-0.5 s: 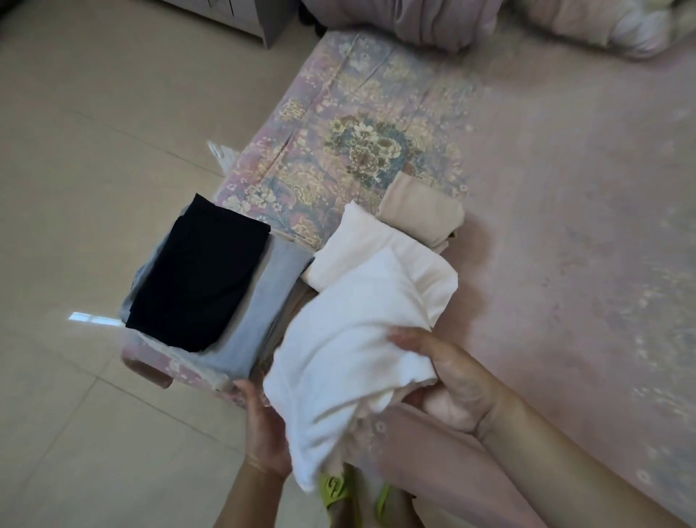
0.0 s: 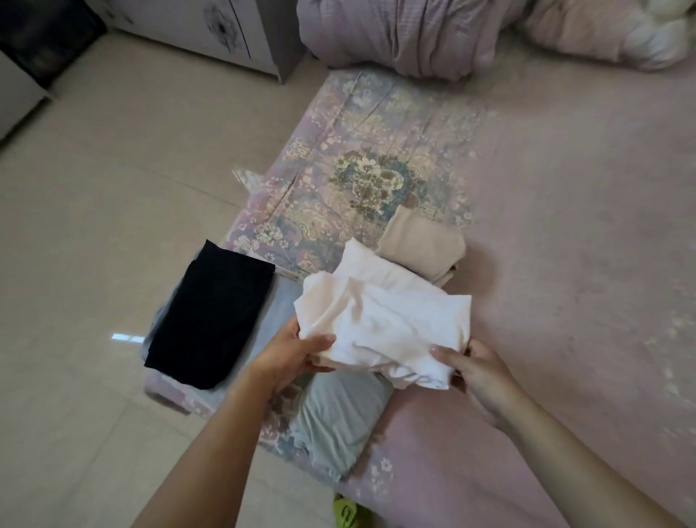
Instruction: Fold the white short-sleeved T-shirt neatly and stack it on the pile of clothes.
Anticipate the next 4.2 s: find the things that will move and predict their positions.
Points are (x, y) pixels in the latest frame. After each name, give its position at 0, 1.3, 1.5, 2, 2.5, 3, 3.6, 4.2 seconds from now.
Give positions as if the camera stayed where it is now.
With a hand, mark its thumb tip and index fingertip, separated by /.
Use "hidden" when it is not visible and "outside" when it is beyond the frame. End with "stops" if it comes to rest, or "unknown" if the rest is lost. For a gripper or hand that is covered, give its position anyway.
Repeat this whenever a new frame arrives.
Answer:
white folded T-shirt: (383, 327) (382, 313) (386, 306) (386, 306) (386, 306) (386, 306) (386, 306) (335, 316)
gray-green folded garment: (340, 417) (340, 417) (340, 417) (349, 405) (354, 455) (374, 302) (383, 301) (382, 293)
pile of pale folded clothes: (375, 270) (375, 270) (375, 270) (375, 270) (375, 270) hidden hidden (377, 358)
left hand: (329, 342)/(325, 316) (368, 313)/(377, 286) (353, 332)/(360, 305) (332, 406)/(314, 380) (326, 471)/(334, 435) (368, 319)/(359, 301) (363, 318)/(365, 288) (360, 323)/(358, 309)
right hand: (427, 351)/(429, 335) (370, 334)/(398, 307) (380, 360)/(412, 336) (354, 404)/(363, 409) (355, 439)/(367, 419) (386, 278)/(407, 255) (373, 334)/(380, 307) (359, 355)/(371, 298)

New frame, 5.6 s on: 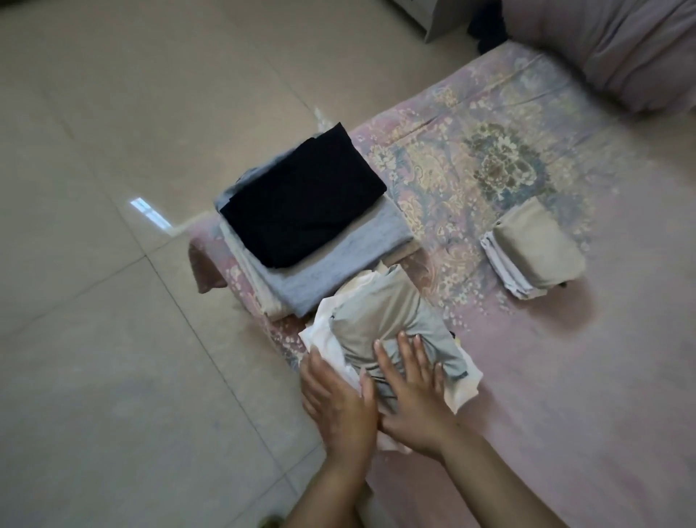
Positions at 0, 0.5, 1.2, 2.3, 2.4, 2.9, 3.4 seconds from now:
white folded T-shirt: (326, 337) (594, 362) stops
gray-green folded garment: (394, 332) (401, 357) (401, 357) (401, 357) (401, 357) hidden hidden
small beige stack of folded clothes: (535, 248) (535, 248) (533, 244) (531, 261) (504, 280) (404, 332) (399, 342)
pile of pale folded clothes: (386, 365) (375, 374) stops
left hand: (362, 368)/(329, 347) (397, 335)/(394, 305) (500, 229)/(483, 245) (504, 265)/(524, 260) (455, 293)/(482, 287) (366, 340)/(341, 312) (360, 388)/(405, 302)
right hand: (366, 400)/(381, 335) (363, 415)/(413, 345) (509, 273)/(544, 231) (485, 330)/(530, 257) (439, 371)/(485, 284) (366, 388)/(386, 336) (350, 390)/(425, 359)

